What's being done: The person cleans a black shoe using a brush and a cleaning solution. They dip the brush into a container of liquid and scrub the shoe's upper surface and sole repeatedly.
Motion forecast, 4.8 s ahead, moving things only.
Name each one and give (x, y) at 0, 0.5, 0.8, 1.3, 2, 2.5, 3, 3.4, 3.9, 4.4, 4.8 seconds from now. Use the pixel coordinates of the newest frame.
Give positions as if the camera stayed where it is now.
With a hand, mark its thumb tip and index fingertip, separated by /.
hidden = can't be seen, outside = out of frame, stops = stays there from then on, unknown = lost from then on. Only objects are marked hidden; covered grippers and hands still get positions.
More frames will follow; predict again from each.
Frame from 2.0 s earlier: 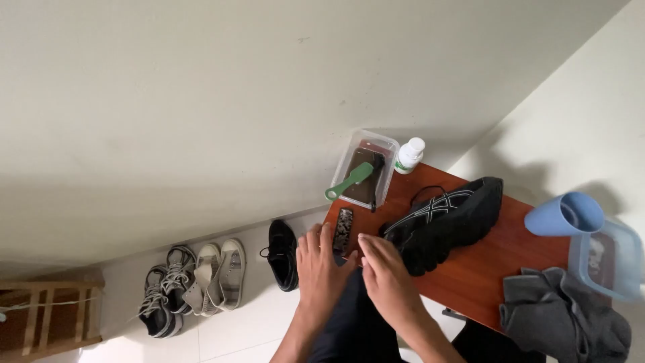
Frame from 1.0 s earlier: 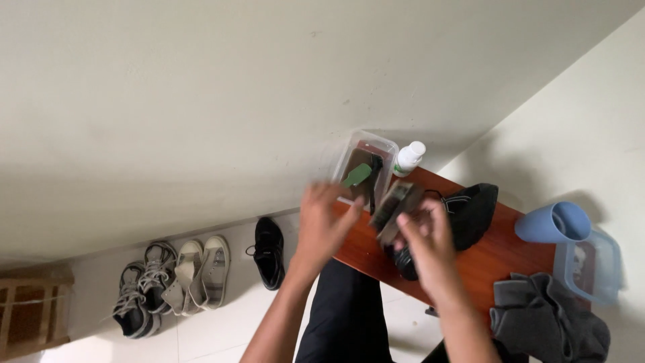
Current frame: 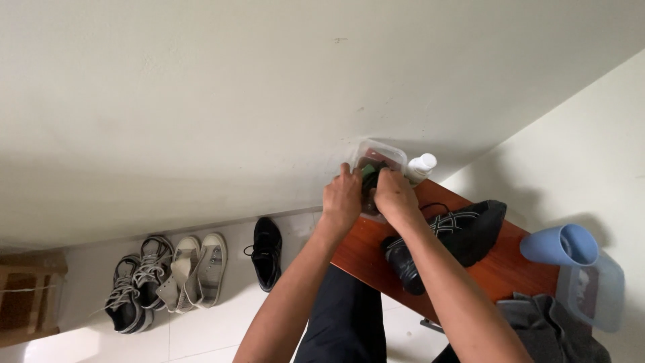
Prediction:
dark wooden scrub brush: (377, 194) (376, 197) (376, 190) (373, 191) (375, 192) (396, 177) (401, 176) (405, 176) (420, 186) (572, 260) outside
green-handled brush: (364, 175) (366, 177) (364, 177) (362, 178) (360, 177) (361, 181) (364, 182) (368, 188) stops
left hand: (348, 199)/(354, 182) (360, 194)/(355, 183) (363, 195)/(355, 183) (356, 195)/(354, 183) (358, 201)/(354, 186) (367, 202)/(356, 179) (368, 203)/(354, 174) (375, 201)/(365, 172) (404, 207)/(393, 181) (543, 288)/(535, 256) (583, 329)/(590, 309)
right hand: (376, 190)/(384, 183) (376, 192)/(381, 171) (375, 197)/(379, 183) (372, 194)/(376, 179) (371, 188)/(381, 173) (392, 189)/(409, 158) (399, 189)/(412, 165) (407, 190)/(420, 164) (433, 192)/(457, 176) (589, 284)/(600, 256) outside

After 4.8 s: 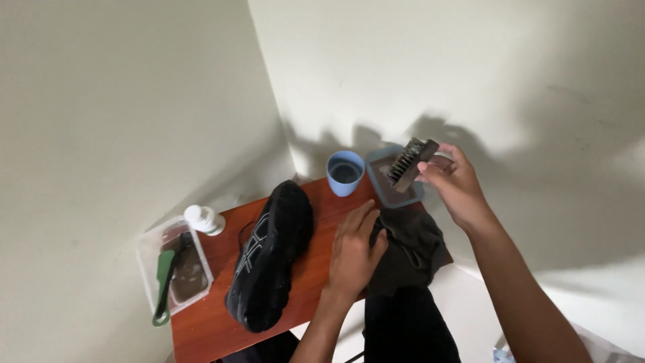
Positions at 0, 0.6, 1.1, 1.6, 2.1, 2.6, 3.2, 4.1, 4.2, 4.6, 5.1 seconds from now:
dark wooden scrub brush: (412, 164) (409, 161) (406, 159) (414, 165) (409, 169) (404, 173) (398, 202) (276, 275) (256, 286) (262, 290) (256, 289)
black sneaker with white stripes: (270, 256) (270, 256) (270, 256) (270, 256) (270, 256) (270, 256) (270, 256) (265, 277) stops
left hand: (384, 231)/(378, 210) (398, 226)/(395, 208) (401, 225)/(396, 206) (400, 233)/(390, 208) (400, 238)/(392, 216) (397, 238)/(387, 209) (373, 263)/(347, 225) (271, 340)/(220, 311) (270, 344)/(219, 314) (275, 344)/(227, 310) (275, 344)/(228, 306)
right hand: (421, 164)/(433, 148) (386, 173)/(397, 160) (406, 166)/(414, 146) (424, 173)/(425, 157) (383, 177)/(393, 172) (406, 183)/(407, 162) (410, 213)/(404, 189) (277, 289)/(278, 246) (262, 297)/(251, 262) (272, 306)/(258, 273) (269, 302)/(252, 273)

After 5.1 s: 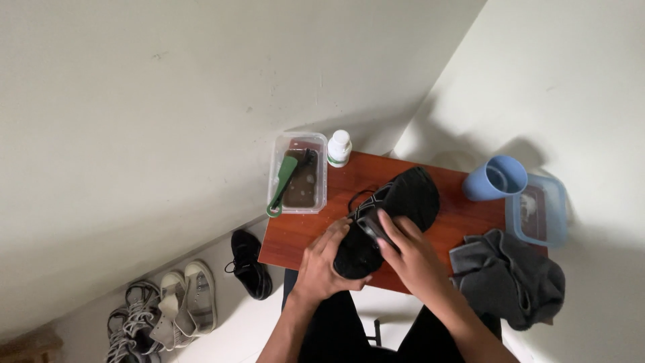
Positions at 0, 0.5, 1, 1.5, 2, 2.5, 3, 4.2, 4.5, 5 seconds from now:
dark wooden scrub brush: (375, 227) (383, 239) (385, 242) (374, 225) (369, 214) (364, 208) (369, 213) (376, 222) (376, 227) (370, 219)
right hand: (380, 243)/(379, 212) (390, 255)/(389, 224) (391, 259)/(390, 226) (376, 235)/(381, 203) (369, 224)/(370, 194) (363, 218)/(363, 189) (370, 224)/(368, 192) (377, 235)/(376, 203) (378, 238)/(377, 205) (369, 229)/(370, 200)

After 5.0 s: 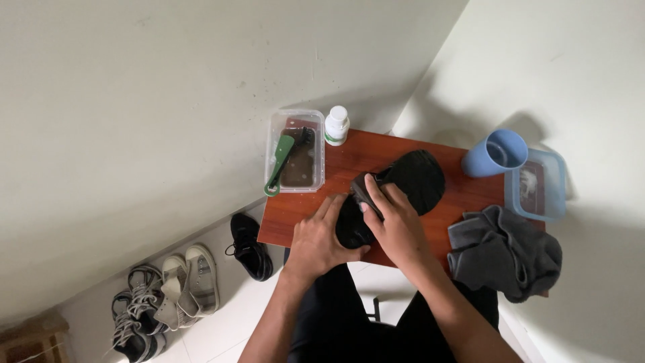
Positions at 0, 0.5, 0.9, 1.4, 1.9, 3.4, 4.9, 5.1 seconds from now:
dark wooden scrub brush: (366, 196) (373, 207) (384, 223) (358, 184) (375, 207) (359, 184) (376, 206) (393, 227)
right hand: (365, 206)/(365, 176) (376, 219)/(376, 187) (382, 238)/(384, 204) (357, 194)/(356, 163) (377, 217)/(378, 184) (359, 192)/(359, 162) (379, 218)/(379, 185) (394, 240)/(398, 208)

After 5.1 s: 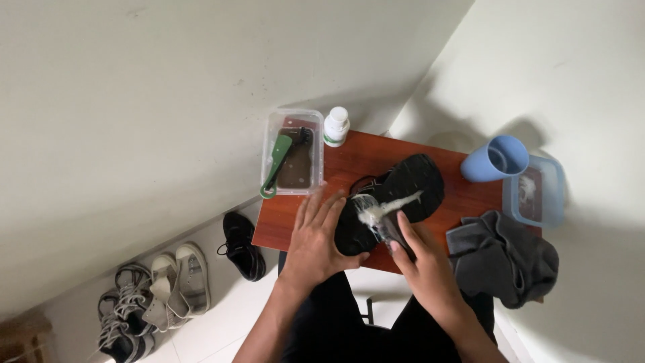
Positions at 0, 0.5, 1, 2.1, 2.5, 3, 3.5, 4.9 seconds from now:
dark wooden scrub brush: (393, 232) (384, 224) (363, 198) (360, 191) (394, 238) (389, 223) (373, 193) (386, 235)
right hand: (394, 245)/(398, 212) (385, 240)/(388, 207) (361, 210)/(364, 176) (358, 200)/(363, 169) (394, 249)/(399, 214) (387, 238)/(391, 204) (374, 203)/(376, 172) (383, 248)/(401, 223)

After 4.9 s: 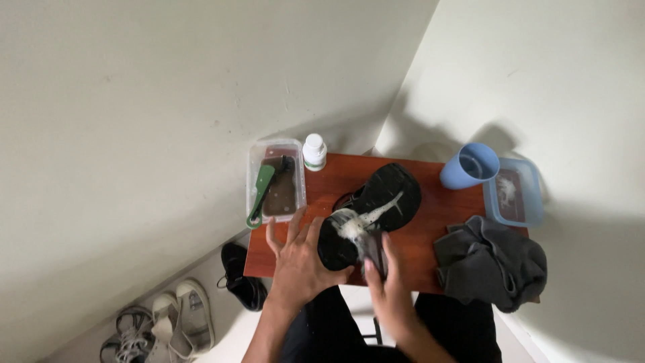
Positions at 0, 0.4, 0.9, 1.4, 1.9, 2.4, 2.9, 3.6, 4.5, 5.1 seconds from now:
dark wooden scrub brush: (372, 252) (342, 223) (332, 214) (347, 232) (375, 254) (359, 226) (355, 211) (346, 211) (377, 227) (357, 219)
black sneaker with white stripes: (370, 216) (370, 216) (371, 218) (372, 220) (371, 219) (372, 222) stops
left hand: (353, 273)/(321, 219) (350, 273)/(321, 219) (352, 274)/(324, 222) (356, 275)/(325, 223) (356, 277)/(324, 226) (354, 278)/(327, 222) (357, 280)/(335, 222) stops
right hand: (370, 265)/(385, 239) (343, 235)/(337, 203) (335, 222)/(330, 195) (351, 245)/(345, 215) (379, 269)/(374, 233) (362, 238)/(361, 205) (355, 218)/(357, 188) (345, 218)/(342, 187) (376, 237)/(378, 205) (356, 224)/(354, 193)

